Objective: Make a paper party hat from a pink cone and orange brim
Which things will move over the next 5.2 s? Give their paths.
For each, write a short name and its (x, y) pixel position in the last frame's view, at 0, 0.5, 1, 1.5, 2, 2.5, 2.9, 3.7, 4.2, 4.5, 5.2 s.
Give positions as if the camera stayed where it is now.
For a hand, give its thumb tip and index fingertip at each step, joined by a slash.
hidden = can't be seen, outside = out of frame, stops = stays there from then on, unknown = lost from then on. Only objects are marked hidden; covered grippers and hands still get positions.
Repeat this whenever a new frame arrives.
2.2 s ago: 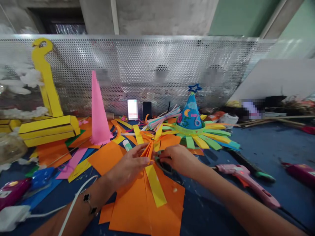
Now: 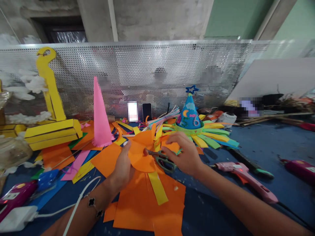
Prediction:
orange flower-shaped paper brim: (143, 151) (154, 138) (153, 138) (147, 139) (149, 142) (149, 144) (143, 147) (157, 151) (149, 154) stops
left hand: (135, 139)/(146, 142) (158, 162)/(147, 143) (155, 157)/(146, 142) (129, 138)/(134, 132) (134, 140)/(133, 138) (142, 145)/(145, 140) (142, 147)/(142, 141) (152, 155)/(151, 149) (155, 162)/(151, 143) (155, 163)/(151, 142) (155, 160)/(154, 150)
right hand: (163, 145)/(166, 145) (152, 164)/(155, 163) (154, 160)/(154, 162) (169, 134)/(173, 138) (170, 134)/(173, 137) (157, 162)/(150, 153) (157, 161)/(148, 158) (161, 149)/(161, 150) (155, 157)/(155, 149) (156, 156)/(158, 158) (156, 153)/(155, 151)

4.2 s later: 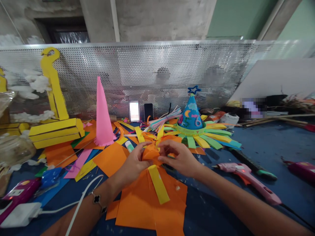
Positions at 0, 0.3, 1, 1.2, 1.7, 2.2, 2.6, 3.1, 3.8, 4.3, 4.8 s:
orange flower-shaped paper brim: (151, 153) (150, 154) (152, 155) (150, 160) (135, 145) (127, 142) (128, 141) (130, 145) (130, 146) (131, 146) (134, 149)
green-handled scissors: hidden hidden hidden hidden (159, 155) (163, 151) (165, 146) (156, 150) (154, 153) (156, 154) (156, 156)
left hand: (157, 162)/(153, 143) (157, 162)/(153, 141) (157, 160)/(156, 150) (156, 165)/(157, 160) (145, 145)/(143, 146) (132, 134)/(131, 135) (137, 138)/(136, 138) (143, 146)/(142, 145) (144, 148)/(144, 149) (143, 147)/(142, 148) (149, 152)/(147, 152)
right hand: (157, 156)/(157, 148) (158, 156)/(160, 158) (158, 153)/(157, 151) (156, 158)/(155, 160) (165, 160)/(163, 154) (166, 153)/(168, 156) (160, 149)/(162, 146) (156, 170)/(159, 145) (157, 165)/(158, 152) (159, 163)/(163, 157) (156, 168)/(160, 155)

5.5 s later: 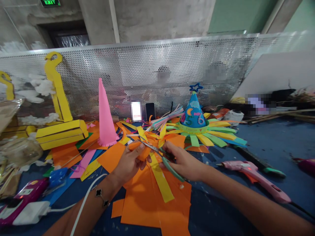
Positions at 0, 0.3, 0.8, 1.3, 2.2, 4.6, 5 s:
orange flower-shaped paper brim: (140, 149) (142, 154) (145, 156) (147, 160) (144, 147) (144, 143) (142, 136)
green-handled scissors: (161, 154) (161, 156) (161, 156) (163, 157) (162, 150) (167, 171) (167, 171)
left hand: (147, 144)/(147, 148) (149, 150)/(148, 150) (146, 146)/(150, 154) (152, 152)/(153, 154) (153, 147)/(150, 146) (141, 140)/(147, 145) (147, 142)/(147, 145)
right hand: (159, 164)/(165, 157) (159, 168)/(166, 158) (156, 169)/(165, 160) (156, 172)/(164, 158) (167, 155)/(164, 150) (157, 159)/(156, 159) (160, 158)/(159, 154)

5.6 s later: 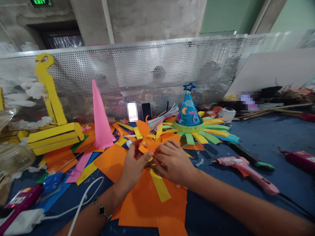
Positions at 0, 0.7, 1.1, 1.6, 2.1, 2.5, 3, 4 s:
orange flower-shaped paper brim: (147, 139) (147, 137) (152, 147) (162, 135) (235, 99) (201, 81) (174, 110) (152, 197)
pink paper cone: (101, 119) (101, 119) (101, 119) (96, 115) (141, 165) outside (152, 222) (152, 222)
left hand: (153, 150)/(145, 142) (131, 143)/(139, 134) (133, 138)/(134, 139) (106, 117)/(94, 113) (154, 175)/(144, 150) (172, 224)/(99, 110) (170, 147)/(161, 130) (118, 192)/(107, 156)
right hand: (154, 159)/(154, 160) (165, 137)/(167, 140) (165, 138)/(163, 134) (173, 130)/(175, 118) (213, 103)/(211, 102) (198, 76)/(189, 64) unknown

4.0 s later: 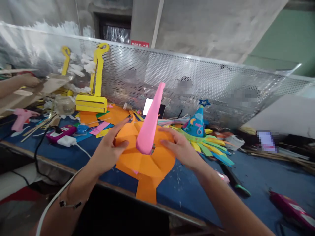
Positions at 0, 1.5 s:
pink paper cone: (150, 125) (167, 132)
right hand: (159, 140)/(156, 131) (157, 148)/(159, 131)

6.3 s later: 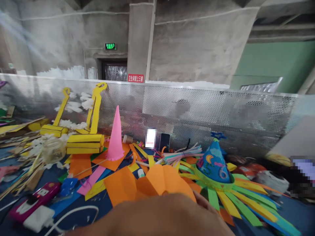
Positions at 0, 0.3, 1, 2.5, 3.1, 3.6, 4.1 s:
orange flower-shaped paper brim: (165, 182) (168, 208) (157, 192) (167, 203) (165, 208) (161, 222) (160, 213)
right hand: (190, 205)/(185, 193) (196, 211)/(185, 192) (170, 233)/(164, 197) (169, 211)/(171, 206) (169, 220)/(171, 221) (170, 219)/(164, 216) (168, 225)/(163, 224)

